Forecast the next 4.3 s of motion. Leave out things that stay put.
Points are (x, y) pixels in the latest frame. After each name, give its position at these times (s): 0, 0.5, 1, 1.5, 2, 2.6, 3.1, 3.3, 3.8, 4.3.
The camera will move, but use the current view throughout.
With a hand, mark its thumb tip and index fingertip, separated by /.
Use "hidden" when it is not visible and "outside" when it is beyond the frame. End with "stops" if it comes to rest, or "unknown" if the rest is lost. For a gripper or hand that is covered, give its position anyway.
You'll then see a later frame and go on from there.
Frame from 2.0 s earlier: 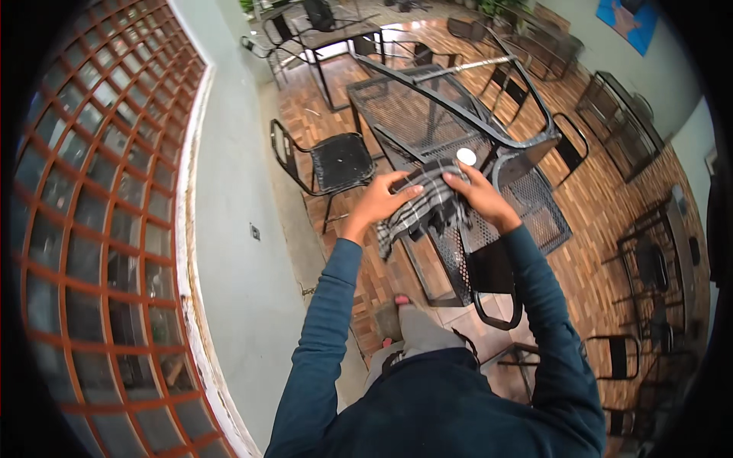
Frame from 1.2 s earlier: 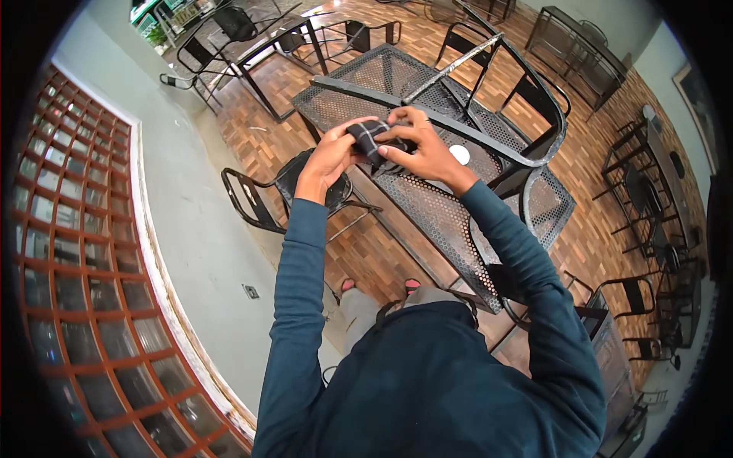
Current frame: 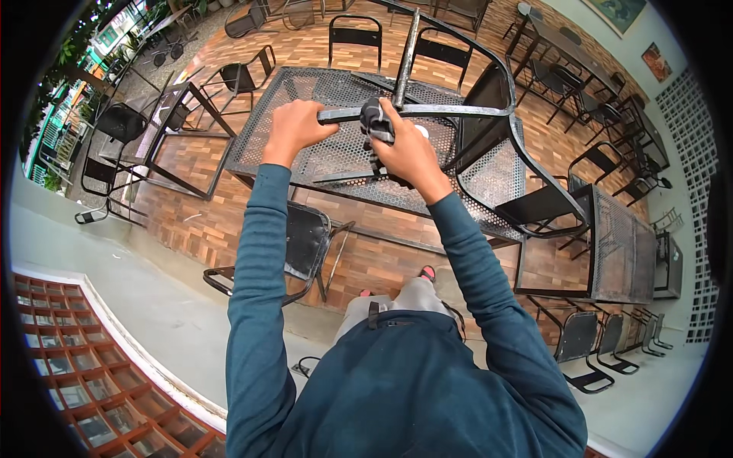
black and white checkered cloth: (377, 124) (345, 119) (365, 112) (373, 113) (372, 116) (366, 117) (381, 113) (379, 113) (381, 113) (374, 115)
left hand: (336, 126)/(321, 112) (359, 122)/(329, 100) (371, 133)/(367, 99) (375, 132)/(368, 101) (368, 138)/(367, 104) (370, 134)/(366, 103) (384, 130)/(379, 100) (381, 132)/(373, 101) (383, 133)/(373, 102) (371, 133)/(367, 100)
right hand: (374, 141)/(384, 99) (386, 104)/(372, 94) (381, 84)/(416, 104) (387, 91)/(412, 120) (388, 89)/(410, 115) (387, 90)/(399, 109) (391, 91)/(405, 105) (383, 97)/(404, 112) (389, 97)/(404, 106) (388, 94)/(404, 101)

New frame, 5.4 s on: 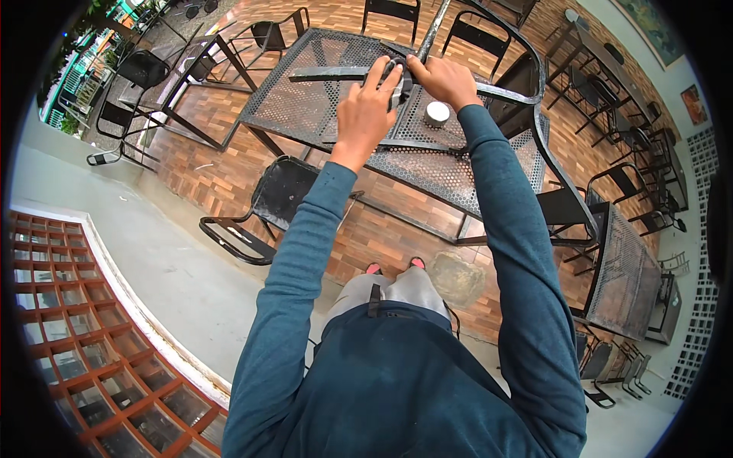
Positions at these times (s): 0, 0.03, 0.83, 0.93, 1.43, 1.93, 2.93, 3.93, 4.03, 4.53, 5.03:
black and white checkered cloth: (397, 85) (396, 84) (392, 86) (390, 77) (396, 77) (397, 80) (368, 81) (387, 81) stops
left hand: (390, 104)/(397, 71) (389, 104)/(396, 71) (384, 104)/(394, 71) (385, 97)/(391, 65) (388, 95)/(395, 64) (386, 98)/(391, 67) (366, 101)/(366, 67) (375, 101)/(379, 66) (382, 104)/(387, 71) (385, 97)/(390, 64) (387, 100)/(393, 64)
right hand: (405, 63)/(427, 77) (405, 62)/(427, 78) (415, 67)/(413, 64) (408, 65)/(412, 66) (408, 63)/(418, 69) (407, 62)/(427, 79) (406, 60)/(429, 81) (407, 61)/(429, 83) (405, 61)/(428, 83) (403, 61)/(421, 81) (401, 60)/(421, 81)

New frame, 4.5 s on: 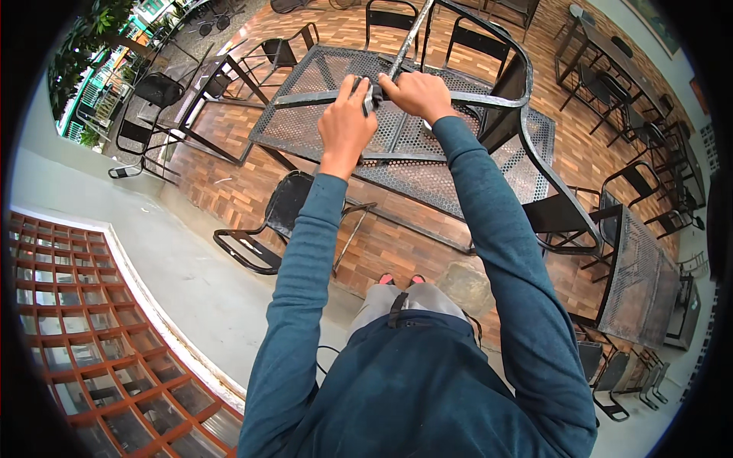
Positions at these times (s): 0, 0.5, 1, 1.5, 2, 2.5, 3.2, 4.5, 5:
black and white checkered cloth: (370, 96) (370, 99) (370, 104) (367, 102) (345, 98) (342, 97) (322, 102) (309, 101) (301, 104)
left hand: (366, 115)/(367, 83) (368, 118)/(368, 83) (366, 123)/(369, 88) (363, 120)/(366, 88) (347, 116)/(346, 82) (343, 112)/(336, 81) (327, 118)/(321, 86) (309, 119)/(303, 88) (300, 122)/(294, 92)
right hand: (380, 79)/(404, 95) (378, 78)/(403, 95) (378, 78)/(403, 96) (379, 78)/(403, 96) (379, 78)/(404, 96) (376, 77)/(403, 96) (378, 79)/(404, 97) (360, 104)/(374, 95) (359, 101)/(373, 95)

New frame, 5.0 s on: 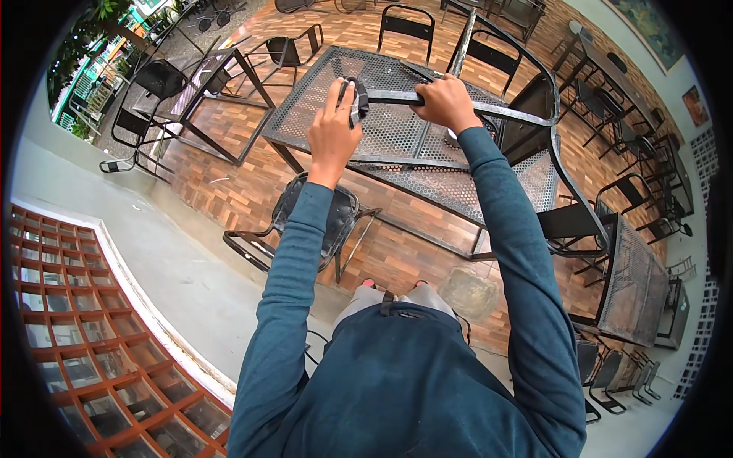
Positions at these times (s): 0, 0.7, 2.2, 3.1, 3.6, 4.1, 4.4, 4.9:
black and white checkered cloth: (359, 100) (360, 102) (370, 108) (380, 101) (378, 102) (377, 101) (363, 102) (345, 102)
left hand: (353, 119)/(354, 86) (356, 117)/(353, 83) (370, 126)/(366, 90) (383, 119)/(370, 82) (381, 118)/(367, 83) (376, 116)/(369, 82) (366, 114)/(361, 82) (345, 115)/(341, 82)

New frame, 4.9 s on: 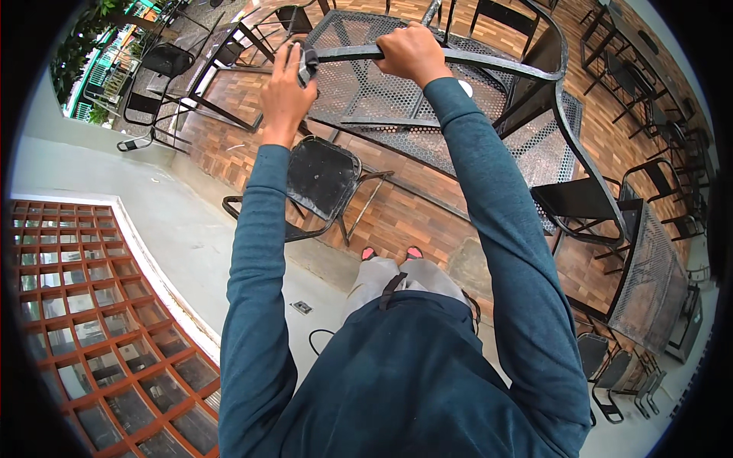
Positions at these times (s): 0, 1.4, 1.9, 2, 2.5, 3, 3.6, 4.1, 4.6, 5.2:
black and white checkered cloth: (307, 65) (316, 67) (308, 63) (315, 68) (313, 71) (318, 69) (334, 67) (331, 65) (333, 64) (346, 70)
left hand: (309, 77)/(299, 46) (323, 82)/(307, 50) (313, 75)/(305, 46) (317, 80)/(308, 49) (319, 81)/(307, 50) (324, 81)/(310, 50) (338, 79)/(323, 48) (336, 78)/(324, 47) (339, 76)/(322, 44) (349, 85)/(335, 50)

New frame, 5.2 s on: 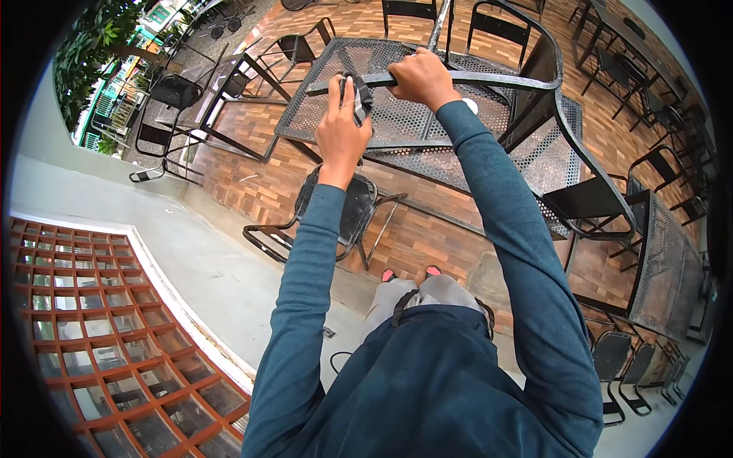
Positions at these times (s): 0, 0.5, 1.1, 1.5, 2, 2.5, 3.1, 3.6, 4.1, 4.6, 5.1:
black and white checkered cloth: (361, 97) (364, 93) (368, 89) (367, 90) (373, 88) (375, 87) (380, 94) (376, 90) (378, 84) (389, 85) (388, 86)
left hand: (364, 112)/(349, 79) (369, 110)/(355, 76) (371, 104)/(357, 73) (371, 105)/(357, 70) (375, 103)/(362, 70) (378, 104)/(363, 71) (385, 111)/(369, 77) (380, 109)/(367, 73) (379, 105)/(366, 69) (391, 105)/(378, 69) (389, 105)/(381, 71)

